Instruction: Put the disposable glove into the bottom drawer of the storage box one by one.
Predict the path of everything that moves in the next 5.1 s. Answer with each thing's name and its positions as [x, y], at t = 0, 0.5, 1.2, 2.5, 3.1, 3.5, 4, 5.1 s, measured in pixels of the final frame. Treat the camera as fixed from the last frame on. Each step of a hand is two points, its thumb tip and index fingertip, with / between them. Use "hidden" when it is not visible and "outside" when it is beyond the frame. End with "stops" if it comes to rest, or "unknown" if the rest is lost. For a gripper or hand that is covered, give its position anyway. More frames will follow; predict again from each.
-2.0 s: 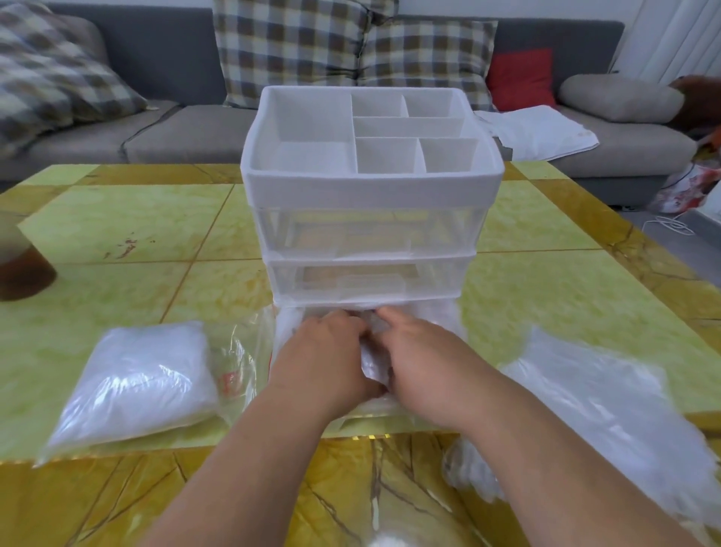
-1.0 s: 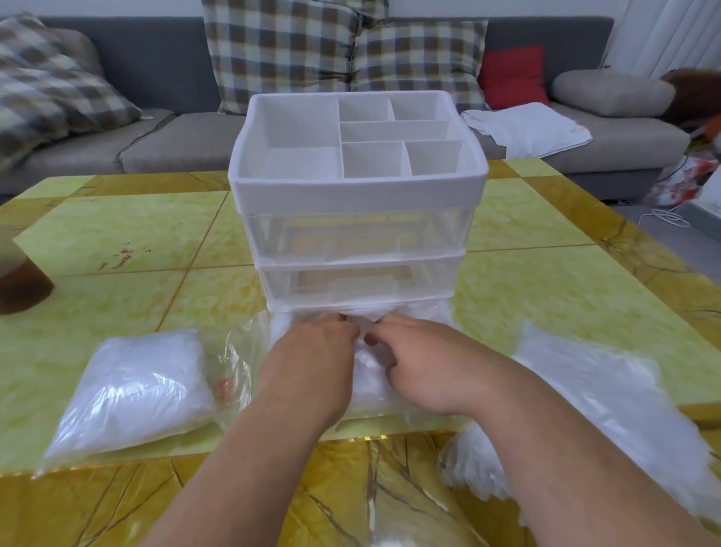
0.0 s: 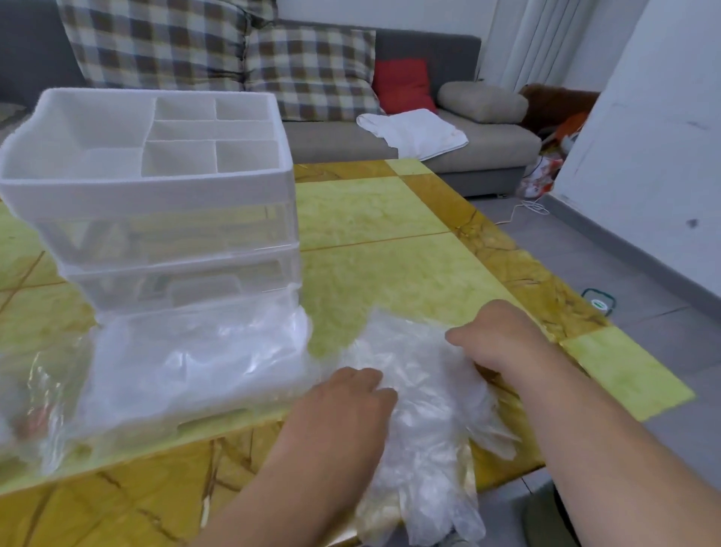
clear disposable glove: [426, 412] [422, 400] [420, 397] [357, 376] [346, 385] [311, 369] [326, 355] [273, 327]
left hand: [378, 408]/[393, 394] [386, 406]/[398, 397] [385, 411]/[395, 398] [356, 307]/[347, 304] [324, 299]/[338, 310] [293, 278]/[303, 292] [291, 278]/[306, 281] [280, 283]/[311, 285]
right hand: [458, 338]/[477, 348] [407, 321]/[427, 343] [409, 338]/[423, 322] [396, 310]/[382, 300] [386, 338]/[375, 303] [411, 354]/[390, 296] [390, 318]/[392, 309] [307, 388]/[297, 332]

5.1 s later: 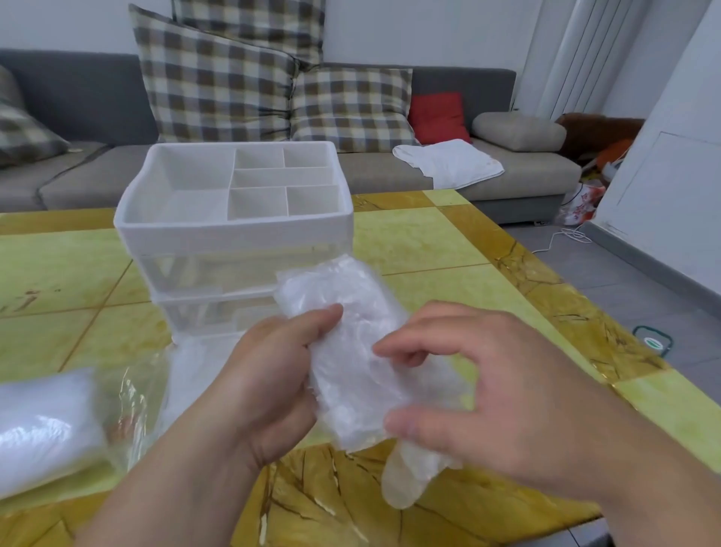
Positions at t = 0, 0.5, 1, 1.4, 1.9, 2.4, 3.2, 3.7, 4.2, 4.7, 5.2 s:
clear disposable glove: [366, 367] [376, 395] [385, 384] [399, 446] [405, 423] [362, 340] [276, 358] [254, 364] [265, 365] [266, 365] [271, 384]
left hand: [342, 317]/[367, 318] [393, 305]/[417, 351] [382, 339]/[392, 349] [383, 349]/[398, 351] [345, 340]/[361, 358] [287, 287]/[310, 297] [205, 316]/[205, 352] [202, 330]/[182, 366] [237, 366]/[252, 353] [228, 376]/[265, 356] [228, 370]/[261, 347]
right hand: [384, 420]/[366, 366] [352, 419]/[355, 368] [425, 336]/[425, 293] [431, 427]/[452, 405] [428, 376]/[420, 363] [448, 281]/[386, 296] [333, 284]/[312, 274] [251, 402]/[260, 354] [260, 404]/[256, 367] [277, 363]/[252, 362] [295, 384]/[262, 361]

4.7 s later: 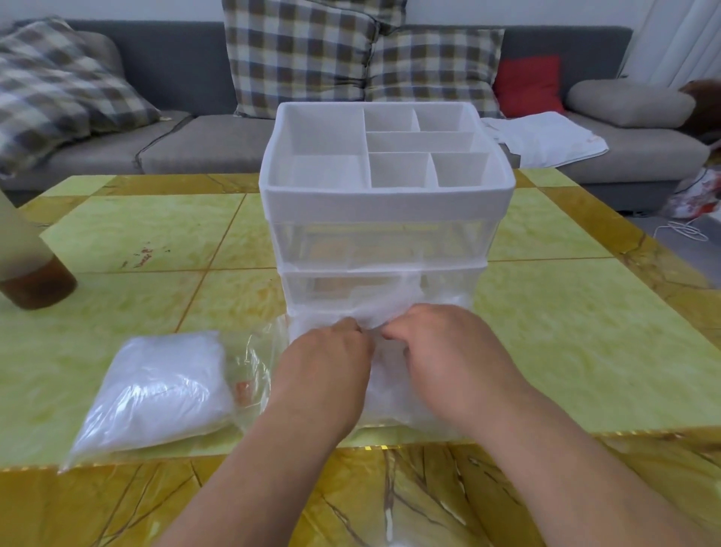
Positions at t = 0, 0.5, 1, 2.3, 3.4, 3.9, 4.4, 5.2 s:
clear disposable glove: [383, 350] [383, 369] [387, 365] [393, 364] [406, 357] [399, 357] [403, 362] [375, 365]
left hand: [341, 356]/[375, 338] [343, 350]/[374, 330] [390, 376]/[379, 315] [375, 345]/[430, 301] [420, 373]/[405, 334] [417, 380]/[407, 329] [413, 382]/[406, 316] [333, 363]/[355, 338]
right hand: [403, 350]/[371, 346] [409, 373]/[371, 343] [406, 373]/[373, 344] [406, 370]/[391, 352] [445, 374]/[445, 395] [458, 375]/[406, 391] [440, 336]/[404, 334] [417, 371]/[375, 338]

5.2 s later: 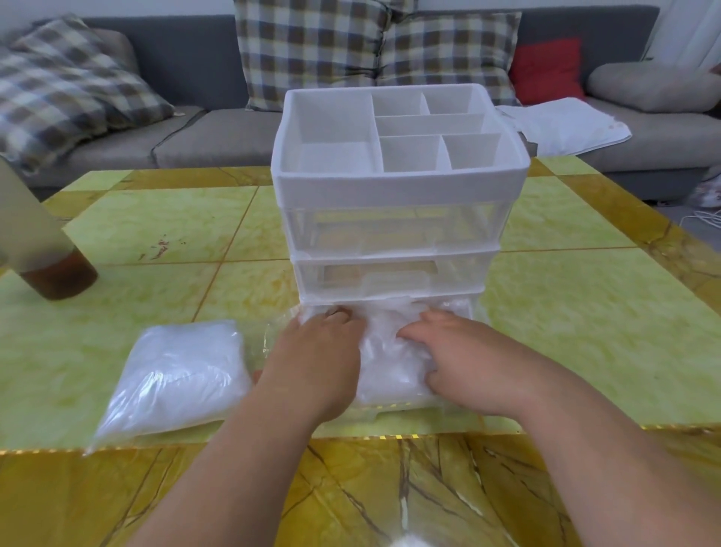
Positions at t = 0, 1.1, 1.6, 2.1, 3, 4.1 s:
clear disposable glove: [389, 355] [407, 354] [404, 349] [379, 344] [392, 324] [404, 313]
clear plastic drawer: [391, 381] [391, 381] [395, 379] [385, 367] [393, 345] [404, 332]
left hand: [347, 353]/[368, 329] [386, 349]/[380, 319] [388, 340]/[376, 310] [369, 403]/[368, 326] [331, 382]/[351, 356] [372, 375]/[395, 348]
right hand: [432, 361]/[389, 328] [449, 332]/[413, 308] [387, 408]/[382, 328] [410, 388]/[379, 318] [449, 358]/[416, 334] [445, 351]/[416, 329]

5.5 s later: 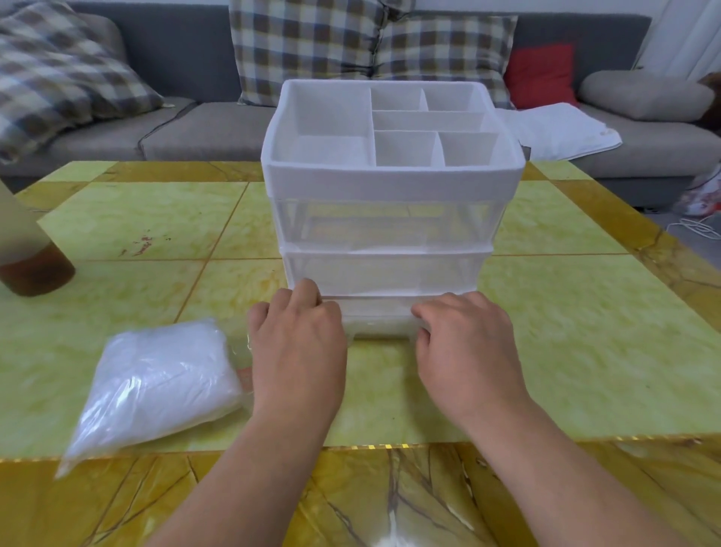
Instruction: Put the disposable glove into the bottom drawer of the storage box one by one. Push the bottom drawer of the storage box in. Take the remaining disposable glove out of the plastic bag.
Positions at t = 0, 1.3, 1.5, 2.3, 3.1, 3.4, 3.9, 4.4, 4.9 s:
clear plastic drawer: [380, 319] [378, 311] [380, 312] [405, 332] stops
clear zip plastic bag: [167, 383] [167, 383] [167, 383] [167, 383] [281, 401] [300, 402] [300, 395] [283, 378] [221, 376]
crumpled bunch of disposable gloves: [160, 383] [160, 383] [160, 383] [160, 383] [274, 414] [300, 417] [310, 414] [365, 401] [527, 354]
left hand: [306, 344]/[328, 338] [321, 301]/[283, 264] [315, 305]/[288, 265] [267, 320]/[247, 241] [294, 462]/[293, 347] [324, 469]/[303, 331] [299, 489]/[297, 322] [244, 461]/[264, 332] [500, 351]/[452, 387]
right hand: [441, 349]/[424, 343] [432, 306]/[445, 279] [435, 306]/[451, 278] [479, 329]/[488, 296] [340, 427]/[327, 413] [347, 410]/[337, 417] [346, 408]/[340, 424] [385, 394]/[384, 391] [506, 375]/[537, 385]

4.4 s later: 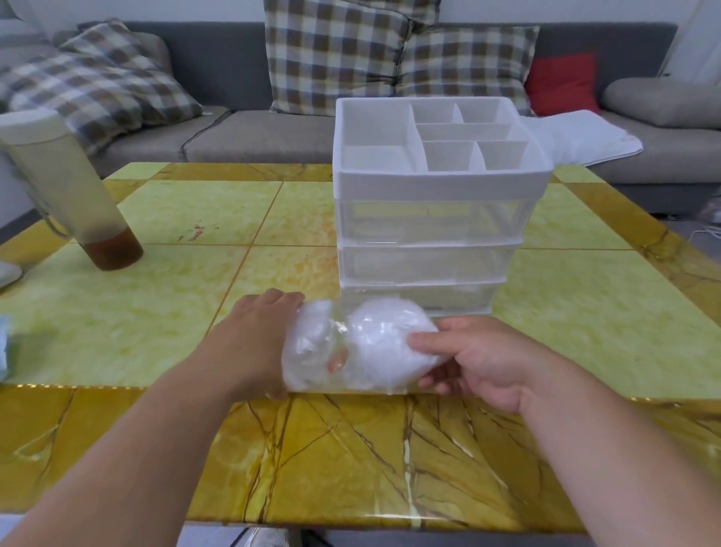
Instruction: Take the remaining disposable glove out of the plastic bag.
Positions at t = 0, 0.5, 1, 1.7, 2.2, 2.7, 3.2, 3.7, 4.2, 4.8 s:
clear zip plastic bag: [313, 347] [260, 344] stops
crumpled bunch of disposable gloves: [389, 341] [509, 298] [555, 317] [567, 309] [610, 322] [588, 326] [576, 302] [588, 321] [580, 355] [563, 377]
left hand: [287, 399]/[303, 300] [493, 297]/[457, 332] [514, 326]/[514, 317] [516, 307]/[518, 307] [549, 275]/[531, 300] [533, 365]/[533, 319] [491, 353]/[492, 323] [523, 337]/[526, 314] [499, 339]/[523, 336] [453, 318]/[487, 256]
right hand: [404, 346]/[402, 346] [502, 328]/[526, 335] [600, 313]/[618, 294] [609, 314]/[569, 313] [605, 328]/[601, 337] [614, 313]/[610, 304] [628, 320]/[615, 313] [633, 359]/[627, 341] [629, 337]/[610, 276] [627, 359]/[614, 340]

